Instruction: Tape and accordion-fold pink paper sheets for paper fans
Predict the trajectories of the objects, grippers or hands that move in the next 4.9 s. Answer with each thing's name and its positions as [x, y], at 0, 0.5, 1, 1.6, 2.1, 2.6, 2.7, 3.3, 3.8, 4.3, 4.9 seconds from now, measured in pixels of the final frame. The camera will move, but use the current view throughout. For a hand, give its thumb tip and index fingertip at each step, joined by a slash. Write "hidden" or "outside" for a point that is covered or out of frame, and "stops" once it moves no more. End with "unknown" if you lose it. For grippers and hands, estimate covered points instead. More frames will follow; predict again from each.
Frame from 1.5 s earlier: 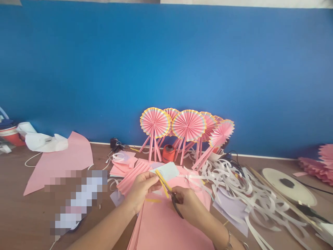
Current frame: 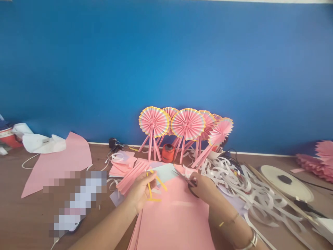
yellow paper strip: [161, 183] [164, 185] [170, 198] [168, 201] stops
yellow paper strip: [150, 190] [156, 203] hidden hidden [135, 173] stops
left hand: [157, 172]/[156, 175] [166, 182]/[164, 185] [152, 179]/[160, 181] [147, 191]/[146, 194] [154, 203]/[159, 203] [153, 215]/[163, 210] [153, 215]/[162, 211] [155, 215]/[162, 211] [156, 215]/[164, 208] [156, 216]/[162, 209] [153, 217]/[161, 209]
right hand: [194, 188]/[191, 182] [170, 185]/[170, 193] [177, 193]/[182, 198] [180, 199]/[183, 207] [178, 199]/[183, 207] [179, 199]/[181, 205] [179, 199]/[181, 205] [178, 198]/[182, 205] [178, 198]/[182, 204] [180, 199]/[186, 205] [182, 200]/[187, 205]

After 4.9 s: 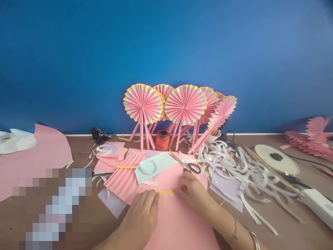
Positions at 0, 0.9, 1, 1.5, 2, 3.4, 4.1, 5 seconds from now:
yellow paper strip: [164, 192] [154, 197] stops
short yellow paper piece: [171, 151] hidden hidden hidden hidden [180, 172] [175, 196] [174, 196]
left hand: [150, 210]/[158, 199] [152, 206]/[158, 196] [152, 207]/[158, 197] [150, 205]/[158, 195] [148, 204]/[156, 195] [181, 227]/[182, 211] [179, 226]/[181, 210] [177, 231]/[181, 209]
right hand: [180, 189]/[185, 194] [194, 177]/[191, 182] [195, 172]/[190, 174] [189, 164]/[186, 169] [168, 152]/[170, 150] [188, 172]/[186, 176] [181, 192]/[177, 191] [181, 192]/[177, 191]

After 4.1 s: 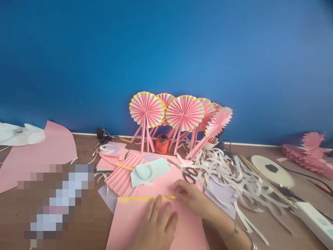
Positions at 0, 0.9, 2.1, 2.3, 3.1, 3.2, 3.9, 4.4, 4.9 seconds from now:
yellow paper strip: [150, 198] [150, 198] [150, 198] [150, 198] [150, 198] [150, 198] [150, 198] [155, 187] [160, 187]
short yellow paper piece: [170, 197] [170, 197] [171, 198] [171, 198] [171, 198] [171, 198] [173, 197] [176, 192] [180, 189]
flat pink paper sheet: [147, 228] [147, 228] [147, 228] [147, 228] [147, 228] [147, 228] [147, 228] [150, 221] [155, 222]
left hand: [172, 228]/[175, 213] [170, 234]/[175, 212] [172, 234]/[176, 213] [172, 234]/[176, 213] [172, 234]/[176, 213] [171, 234]/[176, 213] [165, 227]/[174, 213] [161, 213]/[173, 205] [157, 187]/[158, 192]
right hand: [176, 194]/[172, 193] [176, 195]/[172, 193] [177, 195]/[172, 192] [180, 196]/[175, 192] [183, 197]/[177, 193] [183, 198]/[178, 193] [184, 198]/[182, 197] [184, 194]/[185, 196] [178, 190]/[176, 191]

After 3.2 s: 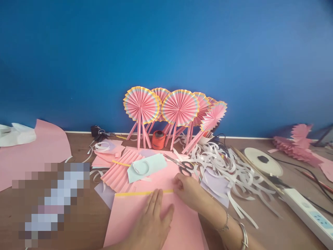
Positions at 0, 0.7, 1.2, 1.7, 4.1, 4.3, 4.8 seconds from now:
yellow paper strip: [147, 193] [147, 193] [152, 182] [157, 181] [152, 185] stops
short yellow paper piece: [168, 191] [170, 190] [172, 185] [176, 183] [169, 182] stops
light blue paper piece: [146, 167] [146, 167] [146, 167] [146, 167] [155, 168] [152, 173] [159, 139]
flat pink paper sheet: [144, 224] [144, 224] [143, 213] [148, 213] [150, 201] stops
left hand: [169, 225]/[173, 205] [163, 219]/[171, 205] [158, 206]/[169, 198] [153, 182]/[154, 186] [158, 160]/[157, 154] [158, 159]/[157, 153] [149, 139]/[151, 142]
right hand: [180, 190]/[174, 186] [181, 191]/[178, 190] [181, 187]/[182, 189] [174, 184]/[173, 184] [180, 185]/[174, 184] [178, 186]/[175, 190] [187, 169]/[184, 169]

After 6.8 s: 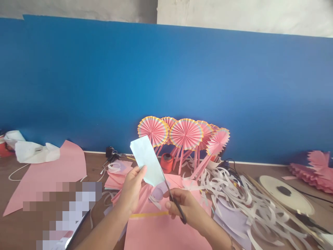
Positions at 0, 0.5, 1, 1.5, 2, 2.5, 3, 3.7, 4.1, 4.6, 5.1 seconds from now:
light blue paper piece: [147, 161] [148, 162] [147, 163] [147, 162] [147, 162] [147, 162] [148, 163] [154, 169] [154, 168] [159, 173] [161, 177]
left hand: [149, 165]/[153, 164] [150, 166]/[154, 167] [150, 166]/[154, 168] [150, 166]/[154, 167] [150, 166]/[154, 167] [150, 167]/[154, 167] [149, 167]/[153, 167] [156, 172]/[160, 173] [156, 171]/[159, 172] [161, 177]/[165, 180] [164, 178]/[169, 184]
right hand: [164, 204]/[164, 200] [164, 203]/[164, 200] [163, 205]/[163, 201] [163, 203]/[164, 200] [163, 203]/[164, 201] [162, 203]/[165, 201] [162, 203]/[166, 203] [162, 202]/[165, 198] [162, 201]/[167, 197] [166, 201]/[167, 188] [172, 203]/[169, 187]

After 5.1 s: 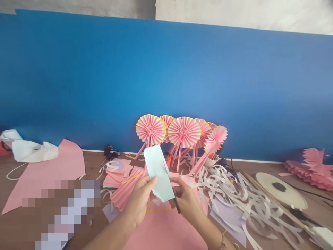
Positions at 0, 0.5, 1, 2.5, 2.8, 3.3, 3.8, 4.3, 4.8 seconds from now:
black-handled scissors: [172, 187] [173, 188] [170, 192] [173, 187] [173, 187] [173, 187] [175, 186] [196, 191] [198, 190]
light blue paper piece: [159, 174] [159, 174] [156, 179] [164, 192] [165, 195] [165, 195] [161, 193] [140, 170] [130, 178]
left hand: [162, 175]/[167, 181] [162, 176]/[166, 183] [154, 170]/[157, 171] [163, 179]/[165, 184] [165, 180]/[167, 185] [166, 181]/[167, 185] [160, 177]/[162, 182] [137, 172]/[142, 162] [175, 193]/[174, 191]
right hand: [170, 199]/[167, 184] [174, 199]/[170, 193] [171, 204]/[167, 197] [172, 196]/[169, 191] [170, 196]/[169, 192] [172, 196]/[170, 192] [171, 193]/[173, 189] [204, 198]/[201, 193] [205, 199]/[203, 190]

